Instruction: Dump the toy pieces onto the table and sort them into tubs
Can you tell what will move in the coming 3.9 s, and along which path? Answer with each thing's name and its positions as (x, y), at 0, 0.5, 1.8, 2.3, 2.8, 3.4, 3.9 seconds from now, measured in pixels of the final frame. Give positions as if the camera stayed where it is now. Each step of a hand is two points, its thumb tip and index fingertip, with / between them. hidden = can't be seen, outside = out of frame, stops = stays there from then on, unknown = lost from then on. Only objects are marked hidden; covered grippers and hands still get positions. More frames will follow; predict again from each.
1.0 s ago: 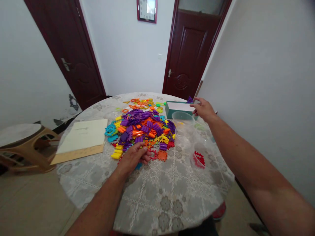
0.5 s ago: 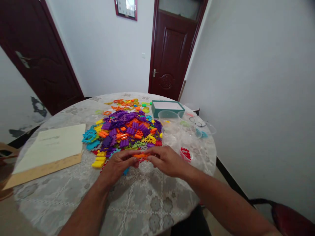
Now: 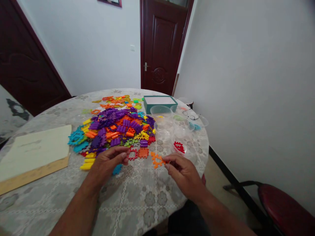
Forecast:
orange triangle piece: (157, 160) (185, 128) (175, 131) (177, 133) (187, 123) (186, 132) (186, 132)
left hand: (127, 154)/(128, 150) (120, 148)/(119, 147) (115, 148)/(116, 146) (116, 148)/(116, 146) (115, 149)/(116, 146) (115, 149)/(115, 146) (105, 151)/(108, 148)
right hand: (167, 165)/(162, 162) (194, 137)/(190, 133) (184, 139)/(179, 136) (185, 142)/(180, 140) (193, 129)/(189, 126) (160, 159)/(150, 159) (156, 155)/(148, 155)

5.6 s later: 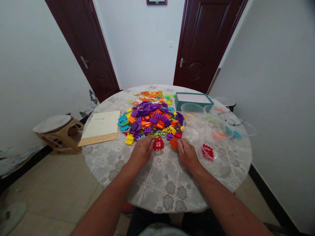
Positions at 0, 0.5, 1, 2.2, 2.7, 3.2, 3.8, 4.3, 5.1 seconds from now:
orange square piece: (174, 143) (172, 147) (172, 147) hidden hidden hidden (214, 151) stops
red square frame piece: (159, 144) (160, 147) (161, 149) (168, 149) (171, 147) (223, 142) (211, 153) stops
red square lattice piece: (158, 144) (159, 145) (161, 147) (168, 148) (171, 146) (222, 142) (212, 152) stops
turquoise solid square piece: hidden hidden hidden hidden hidden (156, 152) (155, 147) (160, 145) (163, 143)
left hand: (153, 141)/(155, 140) (160, 146)/(159, 142) (162, 148)/(160, 143) (165, 153)/(169, 144) (161, 147)/(163, 138) (155, 151)/(155, 144) (156, 151)/(155, 141) (158, 152)/(157, 138) (136, 142)/(135, 134)
right hand: (178, 142)/(176, 146) (175, 145)/(172, 142) (176, 146)/(172, 141) (172, 151)/(167, 145) (173, 148)/(171, 142) (227, 143)/(227, 137) (233, 144)/(230, 139) (164, 148)/(163, 139) (166, 143)/(163, 139)

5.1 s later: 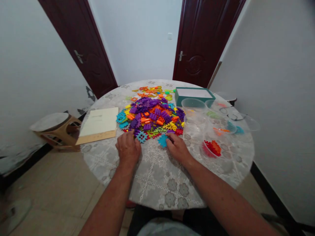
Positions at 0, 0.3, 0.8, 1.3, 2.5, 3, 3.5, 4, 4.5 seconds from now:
turquoise square lattice piece: (142, 137) (142, 136) (146, 141) (161, 140) (164, 141) (163, 141) (165, 139) (162, 142) (161, 141)
purple ridged block: hidden hidden hidden (135, 135) (148, 144) (147, 149) stops
left hand: (135, 139)/(134, 131) (141, 140)/(139, 133) (149, 142)/(149, 140) (162, 150)/(163, 148) (150, 151)/(147, 137) (149, 151)/(147, 146) (140, 146)/(142, 144) (150, 148)/(147, 139) (150, 146)/(145, 138)
right hand: (167, 140)/(163, 136) (166, 141)/(163, 137) (165, 141)/(164, 141) (162, 142)/(161, 143) (167, 141)/(166, 136) (167, 141)/(164, 135) (168, 140)/(164, 133) (165, 142)/(161, 136) (165, 140)/(162, 132)

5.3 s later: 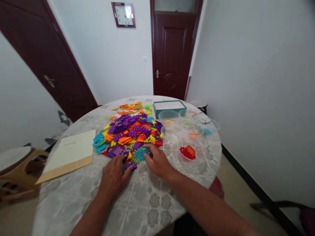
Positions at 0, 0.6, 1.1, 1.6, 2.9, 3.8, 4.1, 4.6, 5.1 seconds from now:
turquoise solid square piece: (141, 155) (213, 121) (209, 126) (206, 130) stops
turquoise square lattice piece: (141, 154) (214, 121) (210, 125) (206, 129) stops
lime green toothed pieces: hidden (141, 156) (141, 156) (141, 156) (144, 156) (158, 152) (189, 115) (185, 119) (182, 124)
left hand: (133, 165)/(128, 157) (129, 163)/(127, 156) (126, 163)/(128, 158) (127, 165)/(126, 156) (127, 164)/(127, 158) (125, 163)/(125, 156) (124, 167)/(128, 154) (121, 170)/(125, 158) (121, 171)/(122, 161)
right hand: (147, 155)/(144, 148) (216, 122)/(215, 117) (196, 131)/(193, 127) (139, 157)/(133, 149) (146, 156)/(143, 151) (161, 152)/(157, 151) (188, 118)/(188, 117) unknown

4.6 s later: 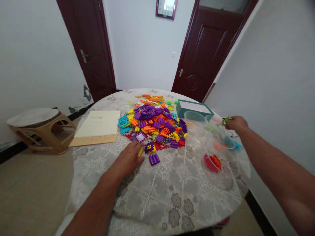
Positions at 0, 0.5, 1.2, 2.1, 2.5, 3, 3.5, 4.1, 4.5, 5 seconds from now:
purple ridged block: (154, 159) (154, 159) (160, 154) (158, 150) (155, 150) (179, 130) (189, 104) hidden hidden hidden
purple square lattice piece: (149, 148) (149, 148) (149, 148) (150, 148) (152, 149) (178, 130) (188, 104) hidden hidden hidden
yellow ridged block: (141, 152) (139, 152) (142, 151) (150, 159) (150, 159) (150, 157) (150, 156) (144, 150) stops
left hand: (142, 156)/(147, 146) (141, 158)/(143, 147) (145, 157)/(145, 146) (146, 149)/(149, 150) (148, 149)/(149, 151) (151, 163)/(153, 152) (148, 160)/(152, 148) (144, 153)/(144, 136) (145, 152)/(146, 137) (145, 152)/(146, 139)

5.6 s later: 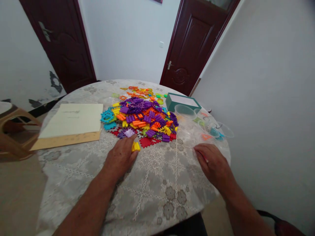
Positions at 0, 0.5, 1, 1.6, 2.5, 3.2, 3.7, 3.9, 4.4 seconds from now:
purple ridged block: (165, 138) (166, 140) (169, 140) (150, 135) (144, 140) (172, 120) hidden hidden hidden
left hand: (135, 150)/(136, 136) (134, 151)/(136, 134) (132, 152)/(136, 136) (134, 154)/(136, 138) (141, 152)/(141, 138) (136, 151)/(135, 138) (131, 161)/(132, 146) (130, 156)/(132, 147) (132, 154)/(133, 143)
right hand: (198, 153)/(193, 150) (166, 144)/(163, 137) (167, 142)/(168, 135) (151, 141)/(149, 132) (143, 144)/(143, 146) (172, 126)/(168, 120) unknown

